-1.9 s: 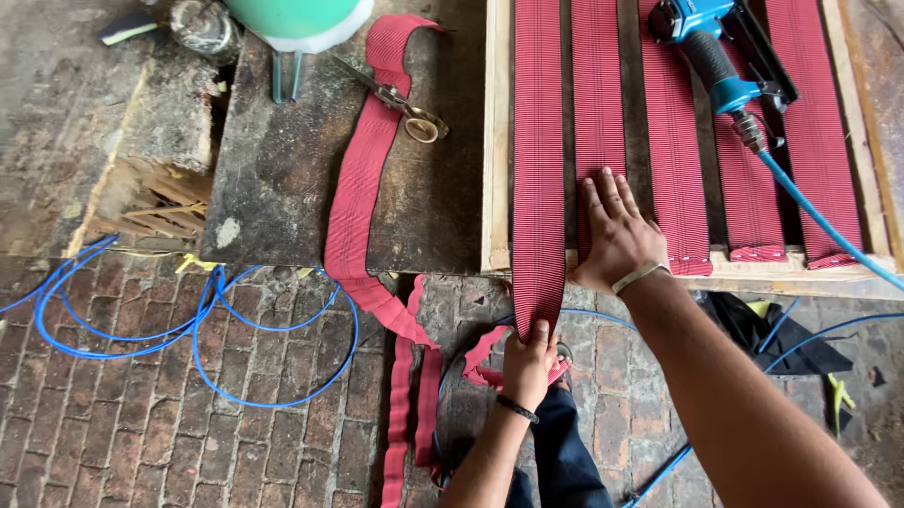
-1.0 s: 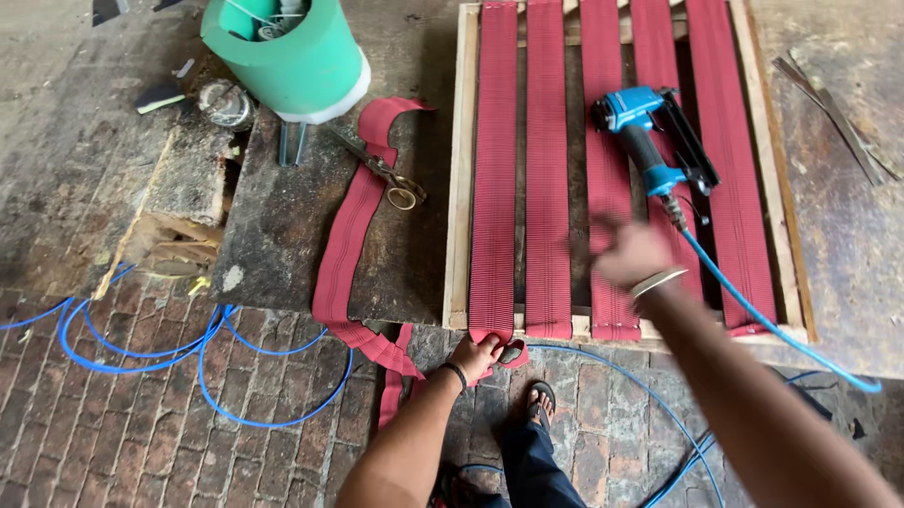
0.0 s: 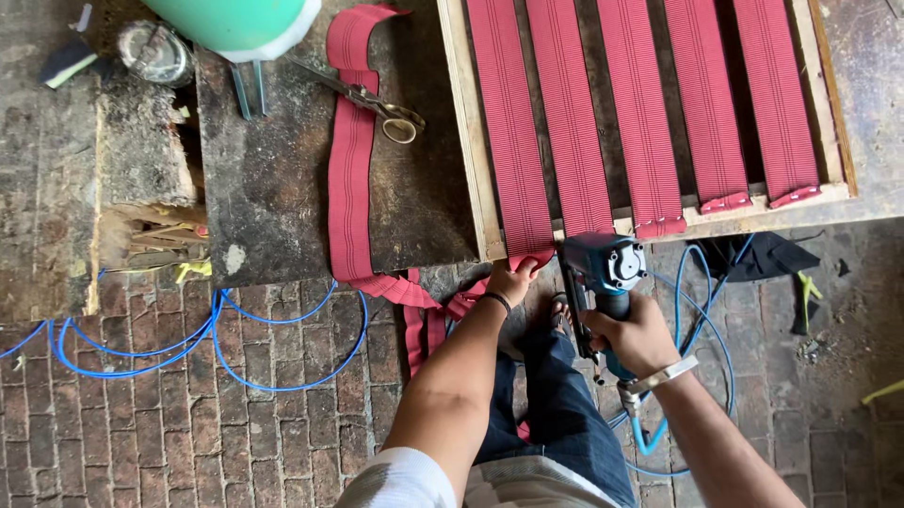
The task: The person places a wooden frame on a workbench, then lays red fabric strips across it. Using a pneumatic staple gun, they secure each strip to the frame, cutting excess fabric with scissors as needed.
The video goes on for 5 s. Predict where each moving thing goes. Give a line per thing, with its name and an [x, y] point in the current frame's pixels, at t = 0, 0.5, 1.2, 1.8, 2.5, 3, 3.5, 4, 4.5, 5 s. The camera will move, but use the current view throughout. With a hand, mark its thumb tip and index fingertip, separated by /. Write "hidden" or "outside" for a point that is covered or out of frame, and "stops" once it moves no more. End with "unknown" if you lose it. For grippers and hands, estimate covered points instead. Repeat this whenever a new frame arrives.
blue pneumatic staple gun: [602, 289] [577, 288] [582, 294] [592, 290] [674, 265] [741, 115] [710, 93] [696, 87] [701, 64] [709, 61]
brass-handled scissors: [367, 102] [367, 102] [367, 102] [367, 102] [367, 102] [367, 102] [367, 102] [367, 102] [348, 113] [382, 144]
red webbing strap: [508, 113] [519, 111] [519, 100] [516, 97] [497, 78] [495, 61] stops
left hand: [536, 260]/[534, 271] [542, 260]/[542, 267] [541, 250]/[545, 260] [541, 253]/[546, 273] [532, 253]/[533, 267] outside outside outside [372, 106]/[329, 121] [388, 149]/[376, 132]
right hand: [585, 316]/[596, 319] [565, 317]/[566, 303] [569, 320]/[581, 321] [577, 312]/[591, 313] [647, 286]/[656, 283] [697, 159]/[723, 91] [675, 142]/[686, 74] [671, 140]/[679, 81] [674, 112]/[686, 59] [622, 184]/[619, 162]

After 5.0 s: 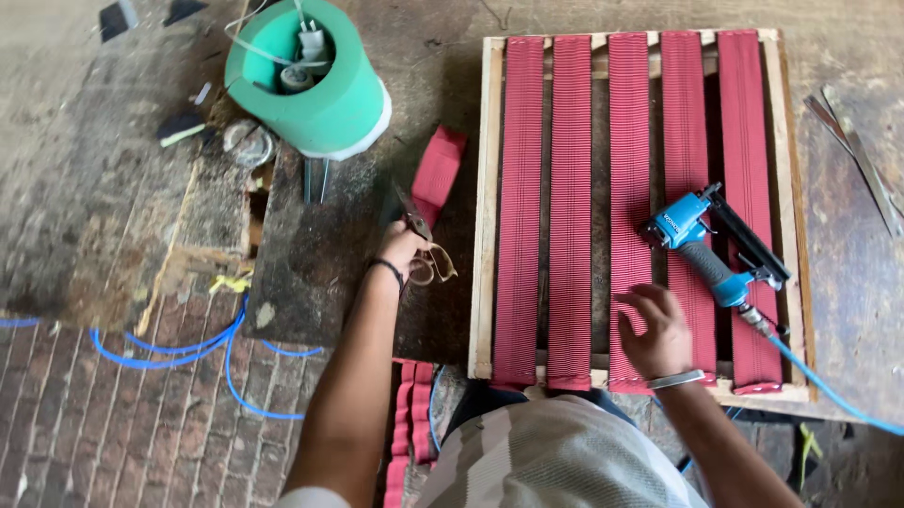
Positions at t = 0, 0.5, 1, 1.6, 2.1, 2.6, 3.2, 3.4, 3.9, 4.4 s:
blue pneumatic staple gun: [710, 243] [710, 243] [710, 243] [710, 243] [710, 243] [710, 243] [710, 243] [710, 243] [710, 243] [708, 203]
brass-handled scissors: [421, 233] [528, 302] [592, 326] [614, 358] [573, 355] [552, 356] [424, 308] [386, 238] [406, 229] [406, 229]
long red webbing strip: [435, 176] [435, 176] [370, 308] [379, 300] [376, 314] [373, 309] [362, 243] [345, 213] [391, 272] [391, 272]
red webbing strap: [520, 205] [520, 205] [506, 199] [516, 210] [514, 214] [502, 190] [502, 190] [502, 190] [502, 190] [524, 195]
left hand: [425, 237]/[419, 221] [554, 318]/[529, 295] [513, 354]/[463, 355] [510, 366]/[503, 369] [514, 366]/[499, 364] [514, 379]/[504, 379] [267, 91]/[268, 90] [239, 38]/[240, 51] [357, 187]/[294, 171] [529, 351]/[524, 332]
right hand: [617, 314]/[616, 295] [576, 360]/[568, 323] [625, 370]/[634, 366] [661, 388]/[665, 381] [616, 379]/[633, 366] [593, 378]/[603, 372] [446, 333]/[457, 316] [406, 270]/[430, 254] [512, 257]/[513, 241] [676, 255]/[730, 201]

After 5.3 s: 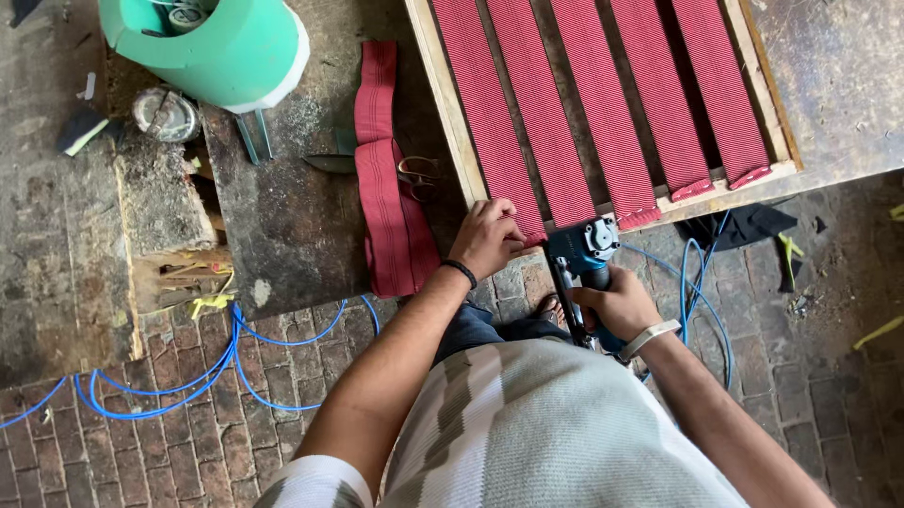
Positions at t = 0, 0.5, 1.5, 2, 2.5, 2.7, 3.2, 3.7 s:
blue pneumatic staple gun: [585, 268] [564, 281] [655, 306] [640, 262] [629, 258] [620, 261] [708, 288] [695, 255]
red webbing strap: [480, 99] [474, 113] [486, 73] stops
left hand: [521, 245]/[520, 240] [502, 235]/[519, 228] [574, 248]/[580, 235] [550, 228]/[563, 232] [529, 219]/[554, 203] [531, 213]/[556, 196] [623, 249]/[631, 219] [614, 216]/[612, 212]
right hand: [574, 295]/[585, 294] [553, 303]/[564, 307] [625, 317]/[632, 331] [609, 283]/[620, 281] [603, 286]/[612, 284] [601, 290]/[610, 288] [665, 301]/[677, 309] [656, 273]/[668, 281]

